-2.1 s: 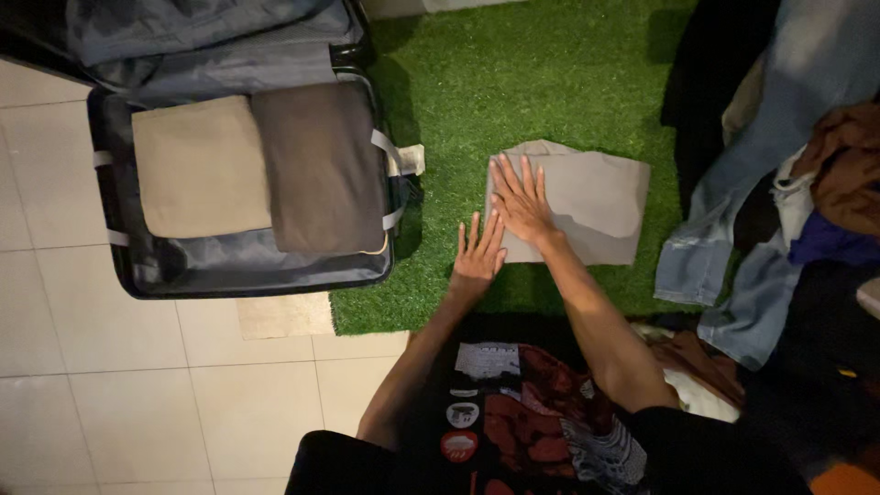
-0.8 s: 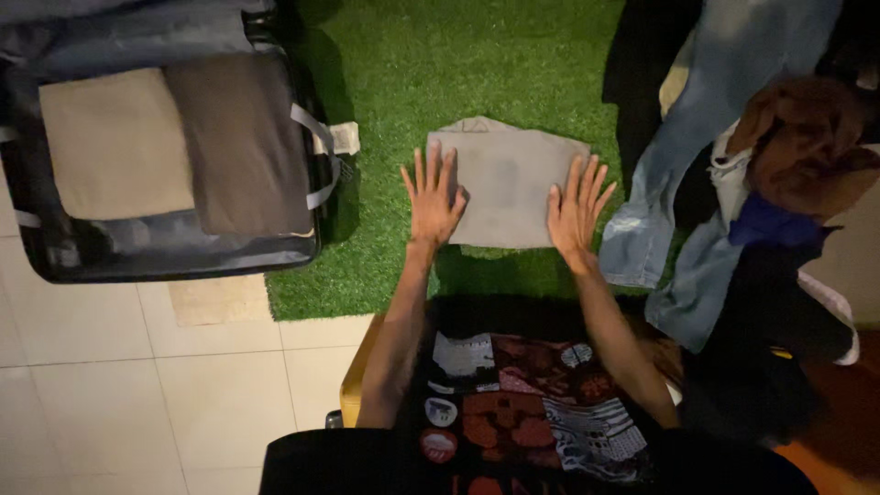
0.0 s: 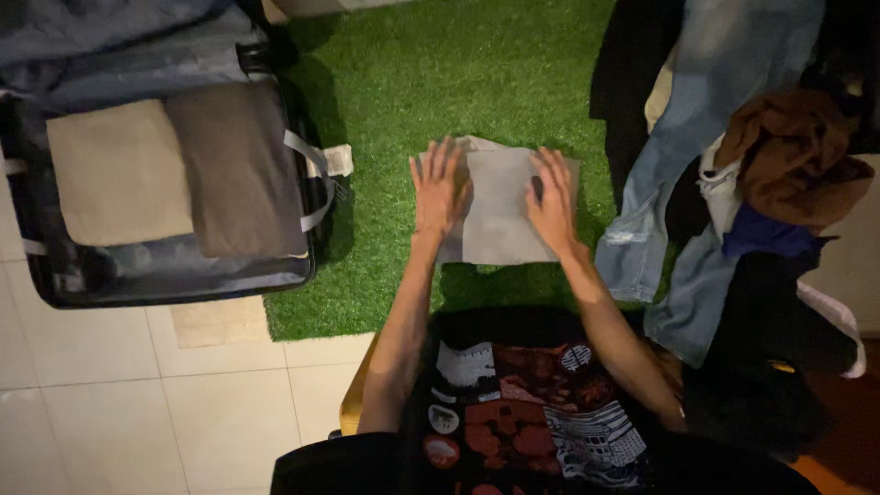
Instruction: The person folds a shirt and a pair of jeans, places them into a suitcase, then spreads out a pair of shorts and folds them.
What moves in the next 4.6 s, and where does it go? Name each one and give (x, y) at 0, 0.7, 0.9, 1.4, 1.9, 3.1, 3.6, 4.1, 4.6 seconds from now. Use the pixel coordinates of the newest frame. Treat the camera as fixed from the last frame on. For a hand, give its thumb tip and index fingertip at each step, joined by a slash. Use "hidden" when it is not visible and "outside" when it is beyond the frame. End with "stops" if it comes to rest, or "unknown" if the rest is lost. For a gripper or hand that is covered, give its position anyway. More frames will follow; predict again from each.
folded light grey garment: (500, 202) (499, 198) (498, 202) (494, 202) (492, 197) (502, 199) (499, 202) (491, 215) (490, 222)
left hand: (470, 182)/(458, 143) (465, 141)/(459, 110) (464, 152)/(468, 143) (467, 172)/(463, 155) (457, 153)/(452, 137) (463, 163)/(459, 145) (463, 165)/(450, 143) (443, 194)/(439, 192) (443, 221)/(433, 204)
right hand: (526, 186)/(532, 153) (496, 185)/(499, 170) (492, 182)/(496, 168) (488, 165)/(490, 150) (480, 147)/(488, 137) (527, 170)/(546, 135) (585, 239)/(567, 246) (528, 249)/(521, 251) (516, 251)/(514, 243)

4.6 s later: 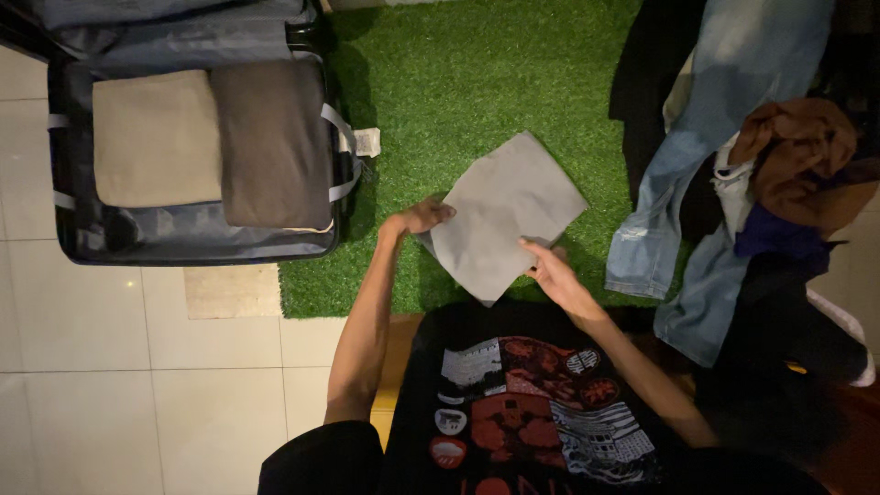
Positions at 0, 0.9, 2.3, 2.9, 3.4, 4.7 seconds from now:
folded light grey garment: (503, 216) (501, 161) (300, 130) (280, 145) (287, 147) (296, 161)
left hand: (459, 210)/(449, 196) (457, 191)/(457, 196) (250, 174)/(254, 174) (242, 202)/(249, 192) (240, 200)/(232, 189) (259, 135)/(221, 102)
right hand: (526, 246)/(525, 240) (528, 204)/(536, 196) (316, 180)/(334, 146) (301, 195)/(311, 146) (271, 120)/(280, 77) (277, 129)/(289, 84)

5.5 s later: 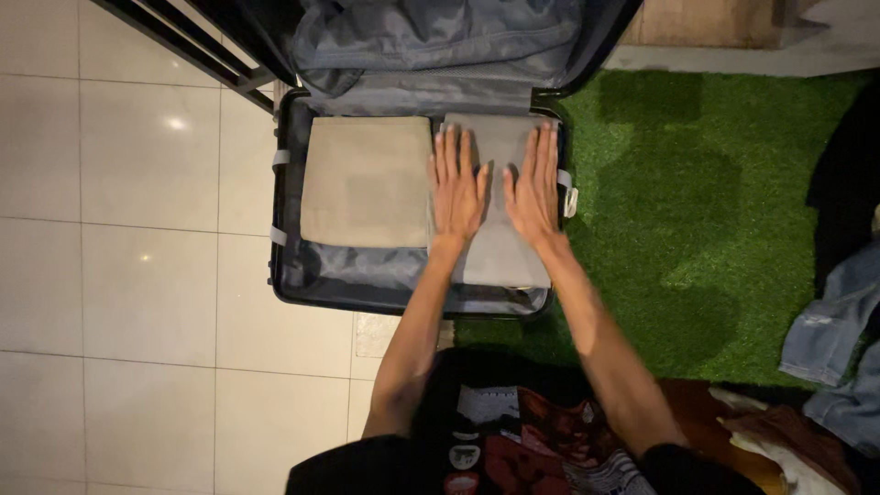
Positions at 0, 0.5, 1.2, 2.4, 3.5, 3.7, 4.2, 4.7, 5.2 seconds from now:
ripped light blue jeans: (839, 330) (839, 330) (839, 330) (839, 330) outside outside outside outside (804, 272)
left hand: (485, 167)/(462, 134) (487, 167)/(455, 131) (490, 211)/(457, 176) (611, 322)/(610, 309) outside outside (702, 326)/(687, 325) (767, 307)/(787, 291) (603, 312)/(610, 292)
right hand: (507, 168)/(538, 131) (510, 166)/(542, 128) (505, 220)/(532, 184) (632, 335)/(631, 322) outside outside outside outside outside

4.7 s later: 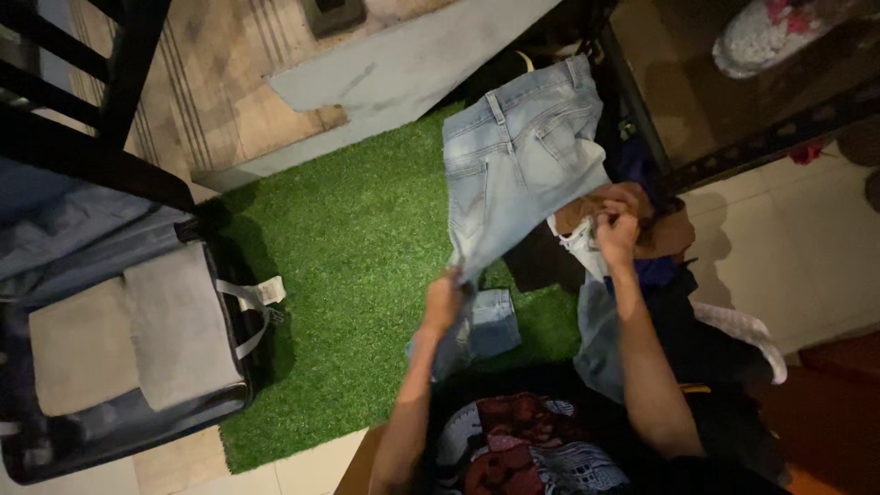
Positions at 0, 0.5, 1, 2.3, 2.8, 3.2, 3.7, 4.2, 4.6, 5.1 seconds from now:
ripped light blue jeans: (506, 190) (447, 253) (436, 291) (282, 358) (253, 254) (226, 158) (157, 308) (313, 262) (391, 258) (447, 205)
crumpled brown garment: (622, 220) (619, 218) (584, 226) stops
left hand: (457, 285)/(461, 266) (336, 363)/(338, 344) (377, 273)/(364, 264) (204, 341)/(200, 288) unknown
right hand: (600, 209)/(602, 200) (623, 205)/(625, 200) (469, 240)/(490, 215) (350, 248)/(348, 200) unknown

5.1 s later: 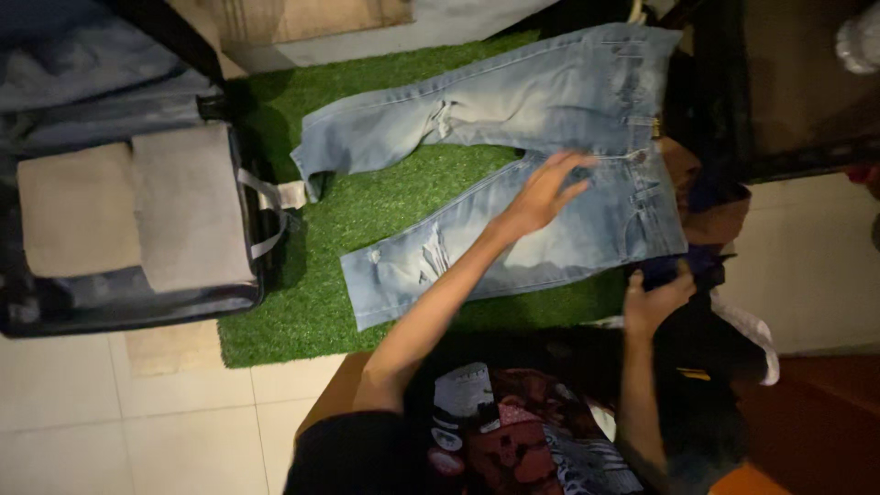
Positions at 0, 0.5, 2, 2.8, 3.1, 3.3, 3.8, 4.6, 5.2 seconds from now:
ripped light blue jeans: (536, 144) (523, 168) (506, 217) (502, 241) (508, 230) (517, 222) (523, 199) (533, 187) (525, 196)
left hand: (586, 184)/(593, 156) (339, 275)/(339, 260) (266, 337)/(286, 316) (251, 323)/(230, 306) (237, 318)/(214, 294) (293, 309)/(280, 292) (455, 286)/(444, 256) (435, 281)/(413, 256) (436, 274)/(413, 246)
right hand: (636, 270)/(674, 258) (446, 330)/(445, 327) (371, 352)/(358, 348) (367, 379)/(368, 379) (507, 344)/(505, 338) (610, 315)/(625, 312) (662, 274)/(675, 273) (521, 222)/(519, 195) (484, 256)/(490, 224)

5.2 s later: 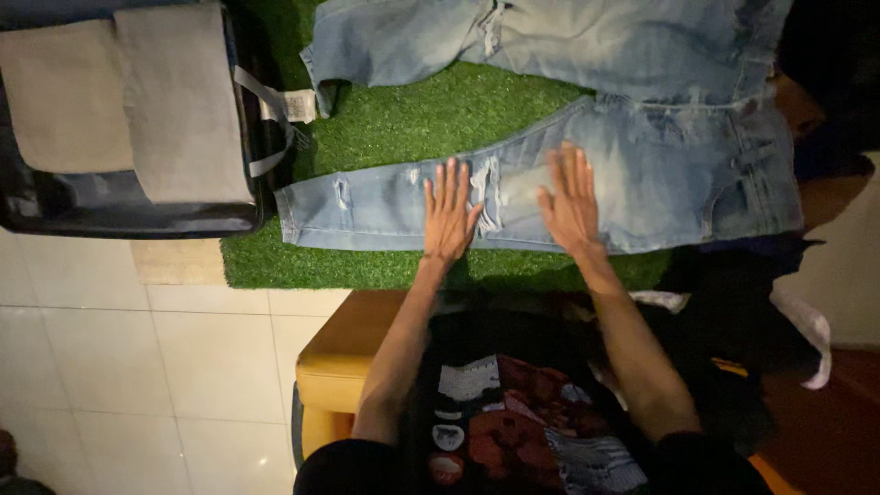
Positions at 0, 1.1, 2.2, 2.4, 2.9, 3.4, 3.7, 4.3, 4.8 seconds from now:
ripped light blue jeans: (605, 117) (583, 135) (610, 151) (619, 141) (650, 118) (638, 93) (639, 96) (627, 90) (619, 82)
left hand: (479, 200)/(457, 163) (346, 219)/(318, 190) (506, 232)/(516, 199) (526, 234)/(535, 190) (576, 196)/(581, 152) (564, 179)/(570, 137) (423, 95)/(424, 93) outside outside
right hand: (539, 186)/(554, 148) (426, 219)/(434, 181) (570, 228)/(584, 204) (565, 232)/(604, 203) (623, 168)/(650, 135) (614, 161)/(649, 120) (647, 133)/(646, 119) (656, 78)/(647, 86) (633, 62)/(624, 49)

